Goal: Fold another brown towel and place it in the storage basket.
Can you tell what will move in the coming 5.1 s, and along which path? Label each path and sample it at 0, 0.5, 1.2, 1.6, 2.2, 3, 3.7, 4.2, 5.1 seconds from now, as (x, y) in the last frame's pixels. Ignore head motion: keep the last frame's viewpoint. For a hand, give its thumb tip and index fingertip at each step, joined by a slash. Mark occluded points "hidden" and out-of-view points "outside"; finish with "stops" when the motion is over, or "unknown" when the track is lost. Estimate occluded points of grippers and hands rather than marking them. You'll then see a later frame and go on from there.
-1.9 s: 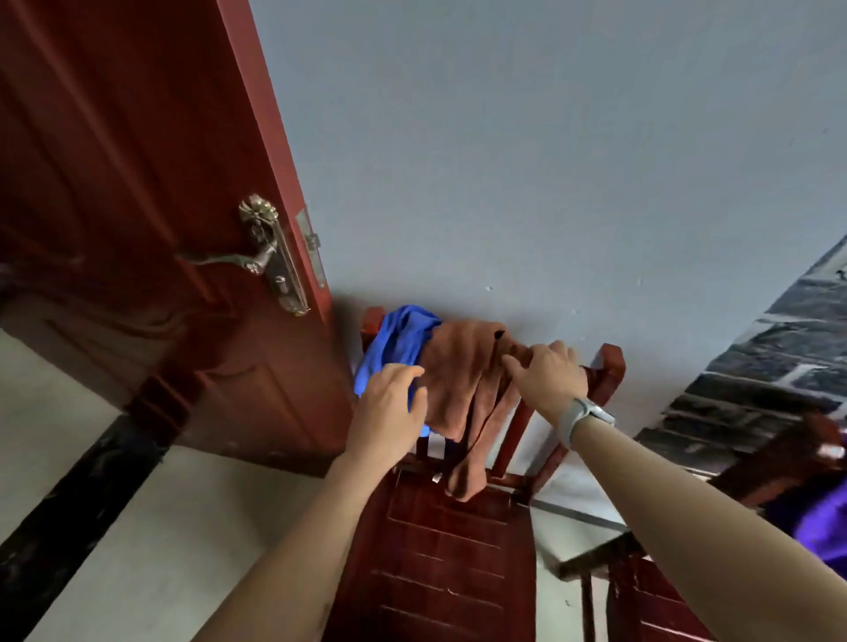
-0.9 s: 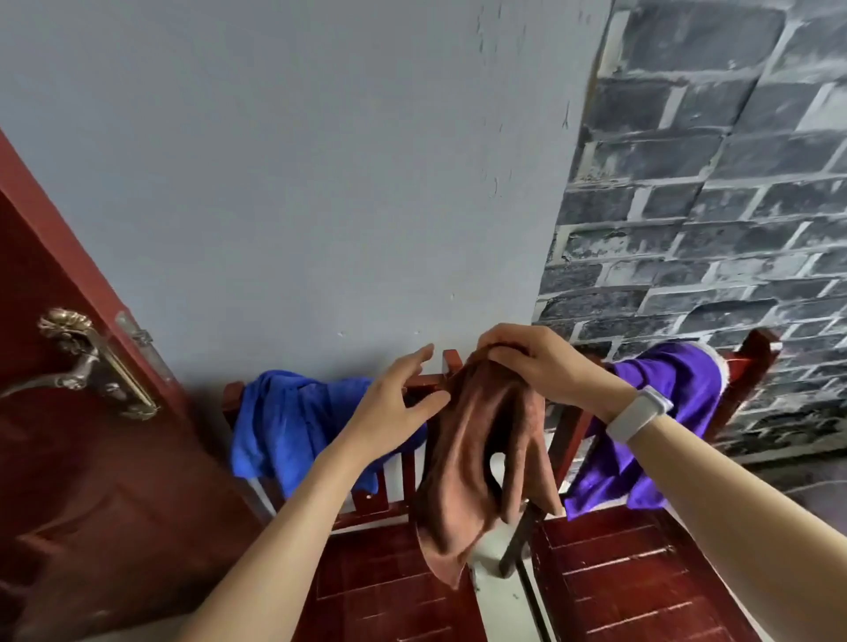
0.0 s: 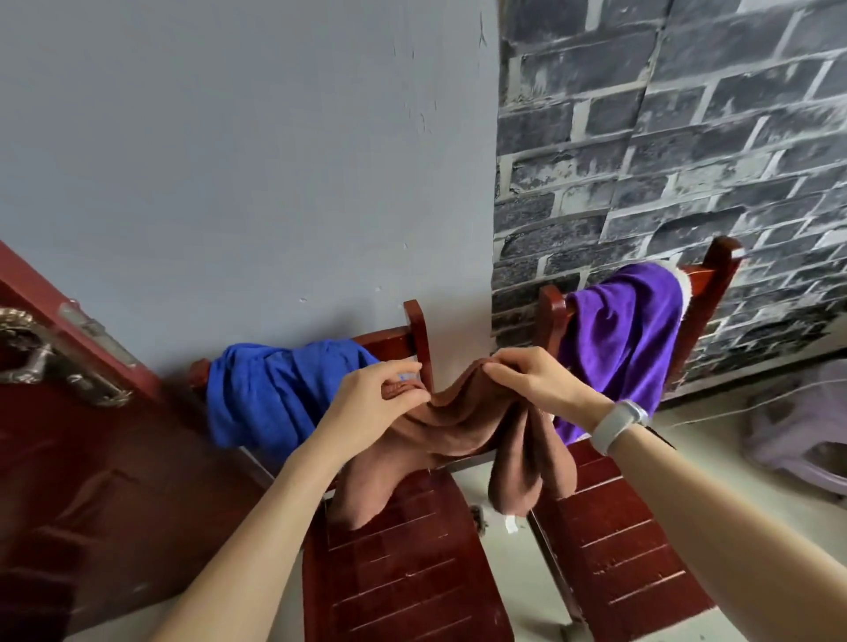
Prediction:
brown towel with white tag: (457, 426) (471, 452) (403, 426) (370, 461) (389, 508) (403, 504) (378, 490) (347, 523) (360, 551)
left hand: (428, 388)/(425, 358) (473, 383)/(476, 376) (366, 344)/(381, 352) (256, 413)/(262, 418) (269, 433)/(271, 458) (273, 447)/(280, 456) (250, 477)/(257, 473) (230, 507)/(233, 496) (257, 622)/(264, 605)
right hand: (481, 366)/(489, 384) (485, 372)/(479, 378) (442, 445)/(439, 442) (466, 412)/(460, 414) (487, 445)/(483, 453) (523, 500)/(518, 498) (499, 417)/(484, 421) (465, 482)/(466, 476) (471, 560)/(476, 561)

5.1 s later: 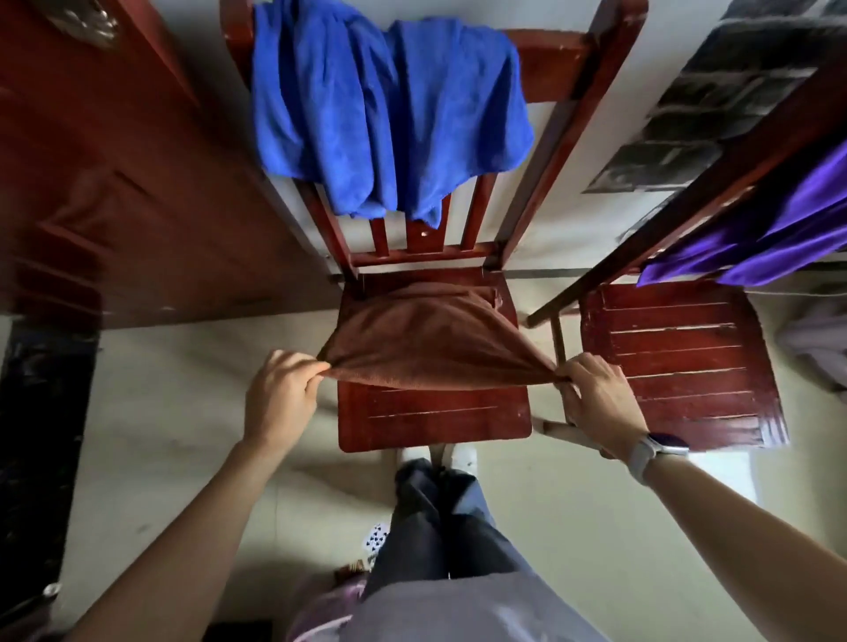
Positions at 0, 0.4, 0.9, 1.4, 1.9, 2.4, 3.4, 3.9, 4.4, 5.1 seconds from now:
brown towel with white tag: (430, 340) (430, 382) (428, 376) (427, 376) (442, 395) (442, 398) (441, 402) (476, 302) (524, 238) (547, 166)
left hand: (315, 379)/(323, 366) (353, 453)/(362, 445) (367, 353)/(367, 340) (362, 316)/(359, 315) (380, 359)/(384, 361) (380, 356)/(379, 356) (343, 374)/(341, 368) (303, 306)/(301, 295) (280, 110)/(289, 99) outside
right hand: (561, 380)/(559, 380) (518, 459)/(512, 457) (488, 350)/(478, 346) (483, 315)/(485, 309) (515, 379)/(510, 381) (500, 354)/(499, 355) (549, 359)/(543, 358) (674, 273)/(660, 259) outside outside

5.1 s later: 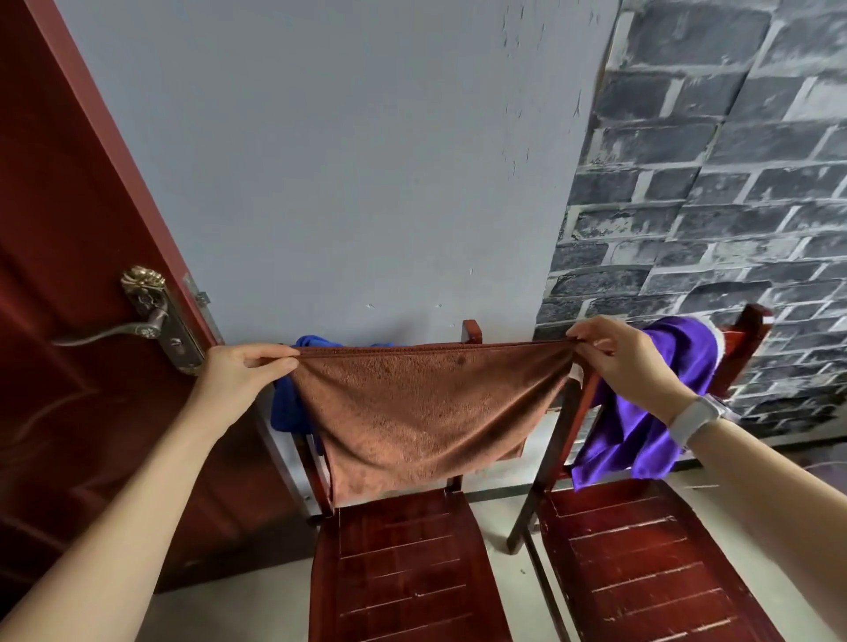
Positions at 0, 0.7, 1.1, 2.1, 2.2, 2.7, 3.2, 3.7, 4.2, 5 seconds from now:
brown towel with white tag: (426, 414) (415, 447) (407, 439) (394, 543) (399, 582) (410, 634) (407, 621) stops
left hand: (296, 362)/(301, 351) (291, 395)/(300, 384) (281, 399)/(291, 394) (296, 592)/(301, 589) outside outside (378, 570)/(369, 549) (333, 565)/(329, 549) (327, 543)/(326, 543) outside
right hand: (578, 347)/(564, 331) (554, 373)/(543, 370) (533, 381)/(523, 379) (512, 559)/(503, 558) (523, 627)/(512, 623) outside (396, 570)/(393, 547) (461, 528)/(462, 510) (464, 517)/(465, 513) (495, 600)/(496, 595)

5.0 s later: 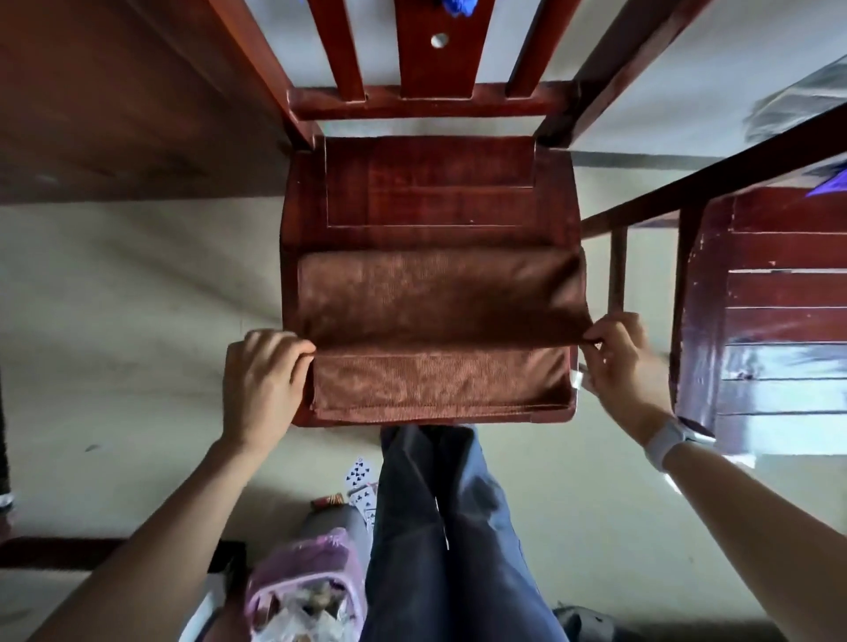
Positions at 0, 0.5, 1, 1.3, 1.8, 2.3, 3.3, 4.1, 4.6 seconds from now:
brown towel with white tag: (441, 334) (441, 355) (442, 354) (442, 354) (442, 354) (440, 352) (436, 356) (388, 364) (364, 368)
left hand: (306, 354)/(307, 352) (314, 428)/(317, 432) (356, 407)/(355, 396) (398, 345)/(400, 303) (365, 316)/(347, 276) (404, 360)/(396, 314) (406, 351)/(409, 337) (350, 393)/(344, 372) (301, 403)/(310, 394)
right hand: (586, 349)/(588, 340) (580, 419)/(578, 409) (546, 406)/(537, 391) (455, 345)/(444, 306) (518, 297)/(520, 258) (570, 298)/(571, 276) (520, 311)/(522, 300) (367, 297)/(374, 291) (308, 299)/(318, 280)

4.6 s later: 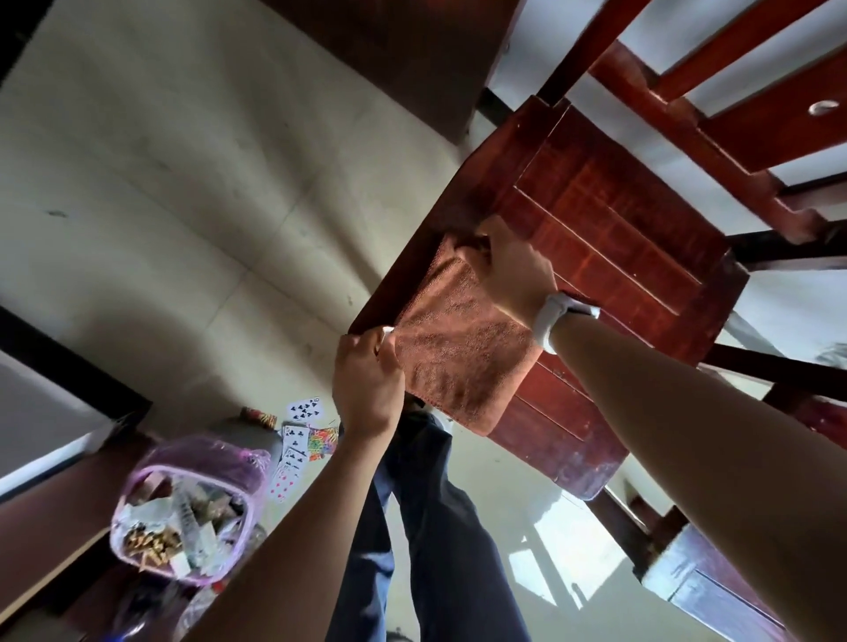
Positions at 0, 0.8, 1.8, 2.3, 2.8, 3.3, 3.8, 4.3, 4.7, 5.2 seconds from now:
brown towel with white tag: (463, 338) (472, 334) (544, 331) (539, 331) (545, 334) (545, 334) (545, 336) (666, 463) outside outside
left hand: (380, 329)/(386, 324) (461, 313)/(460, 260) (534, 256)/(519, 247) (557, 231)/(549, 223) (523, 319)/(545, 275) (510, 274)/(510, 234) (526, 268)/(510, 262) (637, 371)/(627, 324) outside outside
right hand: (461, 239)/(475, 228) (489, 352)/(500, 310) (613, 347)/(604, 321) (493, 363)/(516, 312) (566, 358)/(595, 320) (608, 373)/(619, 355) (587, 366)/(584, 377) (729, 506)/(723, 494) outside outside

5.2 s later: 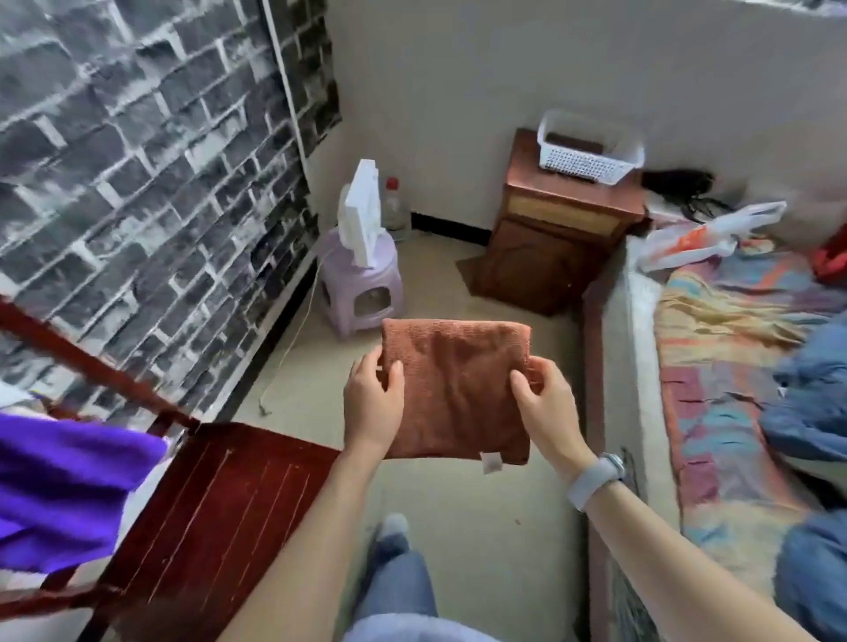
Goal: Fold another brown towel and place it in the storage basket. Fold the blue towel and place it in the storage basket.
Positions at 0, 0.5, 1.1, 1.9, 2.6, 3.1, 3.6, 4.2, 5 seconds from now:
brown towel with white tag: (455, 390) (525, 175) (606, 99) (595, 122) (599, 117) (599, 117) hidden hidden hidden
left hand: (390, 366)/(377, 349) (482, 167)/(473, 160) (572, 98)/(565, 94) (570, 130)/(566, 125) (574, 142)/(566, 133) (544, 108)/(536, 105) (461, 210)/(442, 217) outside unknown
right hand: (509, 373)/(509, 363) (564, 180)/(565, 180) (631, 111)/(631, 114) (610, 145)/(611, 147) (586, 149)/(584, 141) (574, 104)/(564, 106) (487, 167)/(478, 180) (315, 550)/(317, 559) outside

